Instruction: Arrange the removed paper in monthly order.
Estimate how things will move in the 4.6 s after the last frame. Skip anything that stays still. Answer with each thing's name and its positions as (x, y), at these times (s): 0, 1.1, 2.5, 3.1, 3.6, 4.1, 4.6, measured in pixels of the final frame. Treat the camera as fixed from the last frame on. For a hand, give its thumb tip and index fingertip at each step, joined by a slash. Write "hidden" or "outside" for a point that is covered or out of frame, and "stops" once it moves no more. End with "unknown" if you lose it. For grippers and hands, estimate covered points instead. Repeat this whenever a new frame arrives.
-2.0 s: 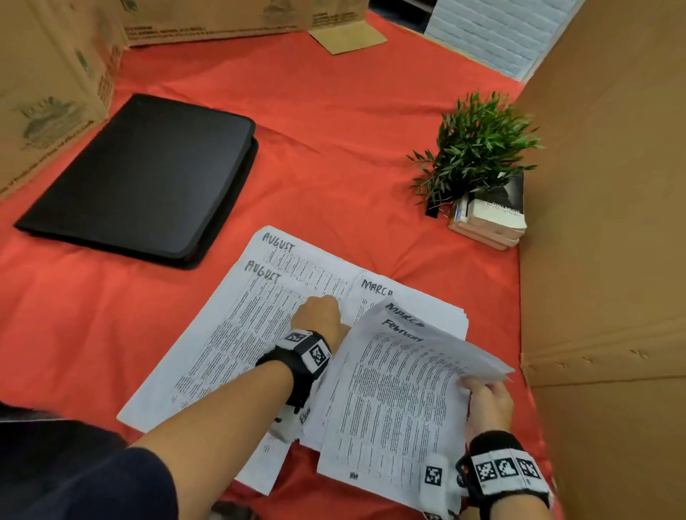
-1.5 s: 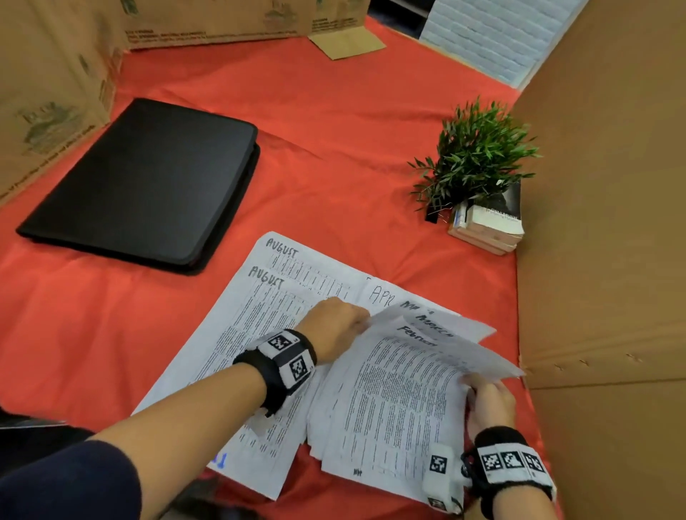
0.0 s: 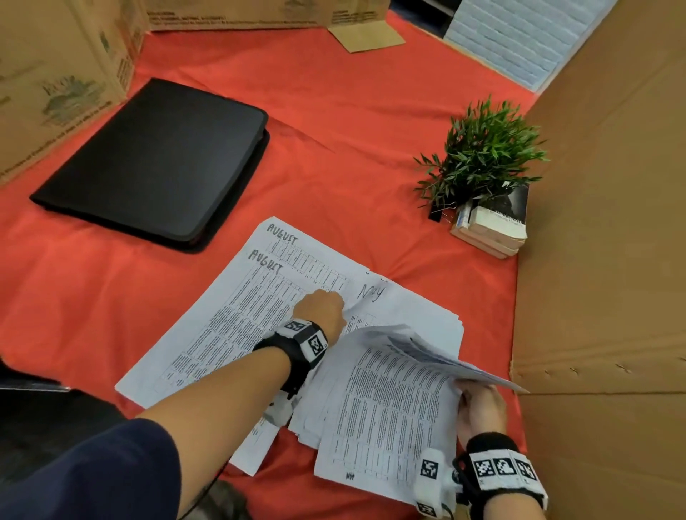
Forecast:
left hand: (346, 318)/(333, 320) (350, 335)/(358, 342) (360, 314)/(338, 317) (364, 323)/(376, 319) (350, 315)/(340, 323) (344, 322)/(373, 323) (360, 313)/(342, 306)
right hand: (459, 387)/(459, 381) (467, 389)/(462, 389) (456, 390)/(456, 388) (462, 396)/(461, 386) (460, 397)/(465, 372) (463, 397)/(461, 389) (467, 399)/(469, 391)

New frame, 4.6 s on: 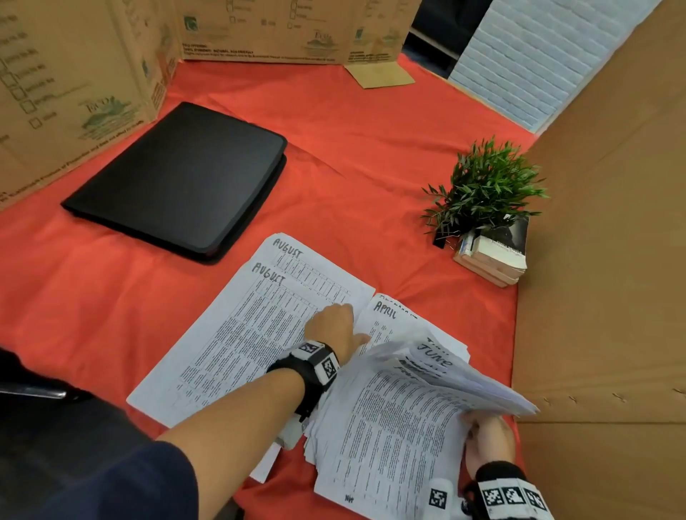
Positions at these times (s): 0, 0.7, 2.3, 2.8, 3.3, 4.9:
sheet labeled August: (234, 348) (234, 348) hidden hidden hidden (362, 361)
left hand: (366, 331)/(348, 324) (230, 298)/(217, 305) unknown

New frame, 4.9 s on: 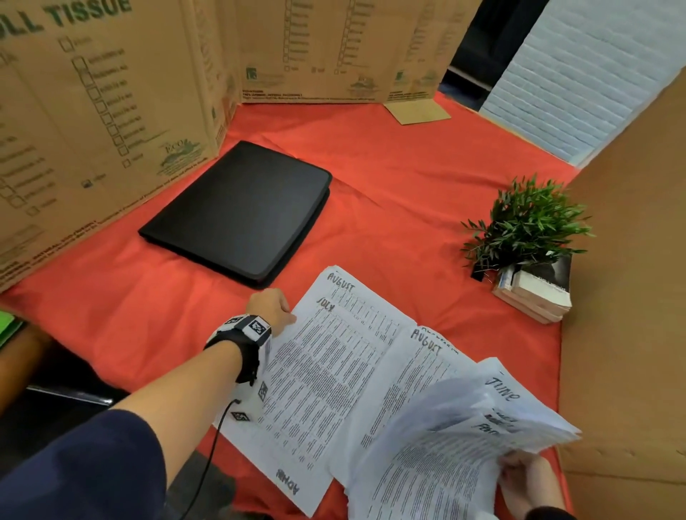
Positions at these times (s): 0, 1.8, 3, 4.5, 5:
stack of printed papers: hidden (439, 464) (439, 440) hidden (430, 462)
sheet labeled August: (364, 309) (398, 194) (415, 359) stops
sheet labeled July: (311, 397) (311, 397) (311, 397) (300, 404) (428, 292)

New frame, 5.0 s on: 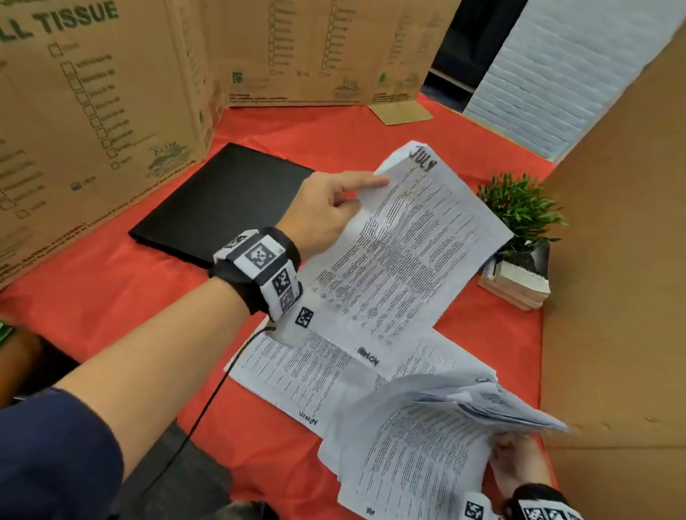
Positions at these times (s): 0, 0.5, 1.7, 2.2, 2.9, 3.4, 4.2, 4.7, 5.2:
stack of printed papers: (420, 445) (432, 470) (422, 425) (424, 414) (421, 471) (414, 427) (413, 427) (416, 427) (427, 432)
sheet labeled July: (394, 257) (413, 354) hidden hidden hidden hidden hidden hidden hidden
sheet labeled February: (300, 375) (300, 375) (300, 375) (303, 331) (422, 380) (427, 419) (420, 436) (423, 435) (438, 431)
left hand: (352, 204)/(383, 183) (375, 323)/(404, 301) (312, 314)/(290, 293) (266, 292)/(254, 300) (373, 331)/(367, 339) (305, 312)/(283, 295) (353, 338)/(348, 333) (393, 370)/(391, 349) (404, 366)/(394, 359)
right hand: (499, 445)/(503, 436) (496, 444)/(490, 444) (483, 424)/(490, 420) (481, 419)/(488, 419) (498, 404)/(485, 427) (469, 429)/(472, 427) (479, 434)/(482, 430) (473, 443)/(483, 446) (479, 450)/(488, 437)

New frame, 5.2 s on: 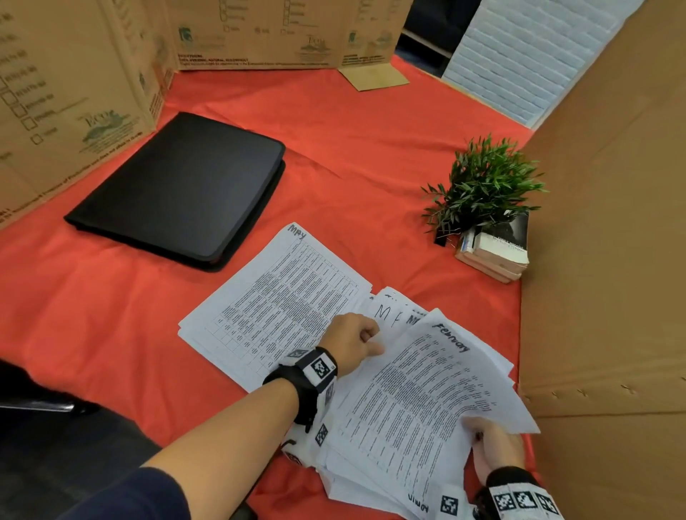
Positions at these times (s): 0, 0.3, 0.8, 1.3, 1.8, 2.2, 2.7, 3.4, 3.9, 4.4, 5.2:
stack of printed papers: (407, 413) (400, 409) (399, 405) (398, 402) (395, 417) (404, 441) (401, 403) (399, 398) (374, 424) (398, 412) (388, 404)
sheet labeled February: (418, 413) (404, 425) (406, 423) (407, 422) (404, 438) (409, 452) (412, 408) (408, 400) (385, 423) hidden hidden
sheet labeled May: (279, 308) (279, 308) (279, 308) (266, 313) (349, 199) (409, 337) hidden hidden hidden hidden hidden
sheet labeled January: hidden hidden hidden hidden (221, 349) (221, 349) (221, 349) (231, 324) (332, 292) (407, 414) (403, 322)
sheet labeled January: hidden hidden hidden hidden hidden hidden hidden hidden (304, 201) (348, 270) (384, 412)
left hand: (381, 348)/(371, 342) (360, 350)/(379, 354) (242, 302)/(199, 283) (234, 275)/(221, 282) (309, 200)/(299, 211) (357, 340)/(358, 336) (335, 381)/(337, 383) (256, 285)/(250, 295) (301, 249)/(295, 251) (352, 236)/(363, 232) (355, 383)/(334, 350)

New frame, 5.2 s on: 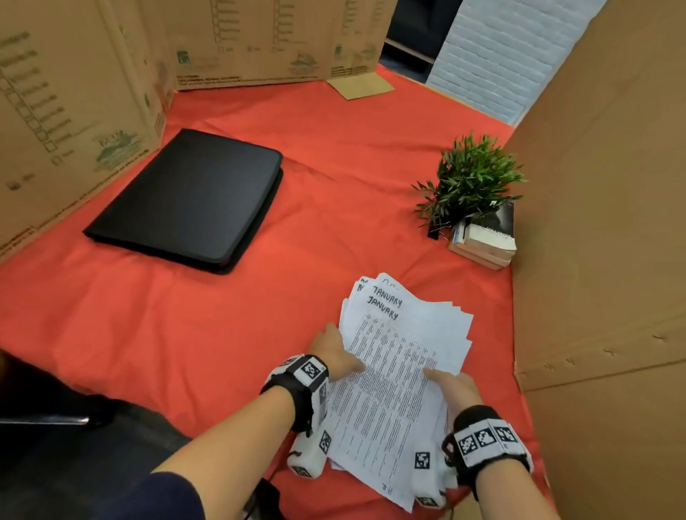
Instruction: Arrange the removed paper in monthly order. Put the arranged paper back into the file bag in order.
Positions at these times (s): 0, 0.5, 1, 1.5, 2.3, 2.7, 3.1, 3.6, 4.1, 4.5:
black zippered file bag: (192, 199) (192, 199) (192, 199) (192, 199) (192, 199) (161, 186) (181, 106) (238, 210) (241, 199) (228, 194)
stack of printed papers: (394, 386) (350, 275) (351, 241) (345, 242) (374, 293) (370, 323) (361, 324) (293, 296) stops
sheet labeled January: (402, 297) (303, 153) hidden hidden hidden hidden hidden hidden hidden hidden
sheet labeled January: (391, 395) (352, 289) (347, 257) (344, 258) (376, 295) (371, 324) (362, 324) (293, 296) stops
left hand: (363, 368)/(341, 340) (330, 262)/(329, 246) (330, 233)/(314, 205) (330, 238)/(325, 218) (245, 253)/(206, 215) (190, 243)/(193, 230) (136, 119)/(131, 94) (161, 169)/(173, 140) (184, 186)/(177, 160) (156, 171)/(151, 154)
right hand: (425, 372)/(435, 370) (409, 272)/(413, 254) (382, 269)/(415, 248) (412, 242)/(422, 192) (411, 284)/(420, 280) (404, 328)/(414, 327) (399, 318)/(426, 316) (276, 192)/(279, 126) (296, 169)/(300, 182) (293, 165)/(301, 170)

